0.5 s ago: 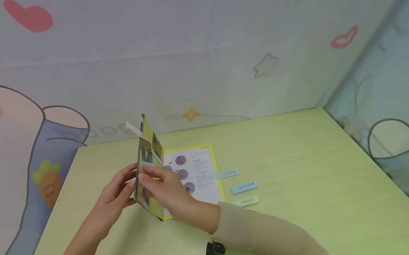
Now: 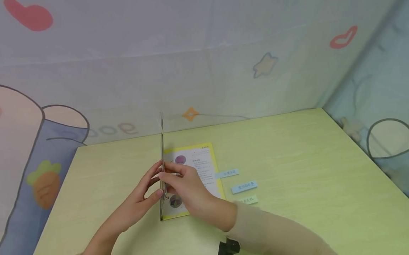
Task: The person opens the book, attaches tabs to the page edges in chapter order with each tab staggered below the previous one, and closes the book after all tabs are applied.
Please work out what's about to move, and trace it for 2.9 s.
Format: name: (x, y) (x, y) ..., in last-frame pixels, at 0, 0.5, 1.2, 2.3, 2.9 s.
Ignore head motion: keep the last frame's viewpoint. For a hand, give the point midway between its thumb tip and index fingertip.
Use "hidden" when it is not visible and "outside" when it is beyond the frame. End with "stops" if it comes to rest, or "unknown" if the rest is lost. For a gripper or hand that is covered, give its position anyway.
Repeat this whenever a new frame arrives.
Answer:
purple-covered book with sticky tabs: (176, 177) (181, 174) (191, 175) stops
left hand: (164, 173) (181, 179) (191, 188) stops
right hand: (161, 165) (186, 166) (214, 177) (214, 164) (195, 186)

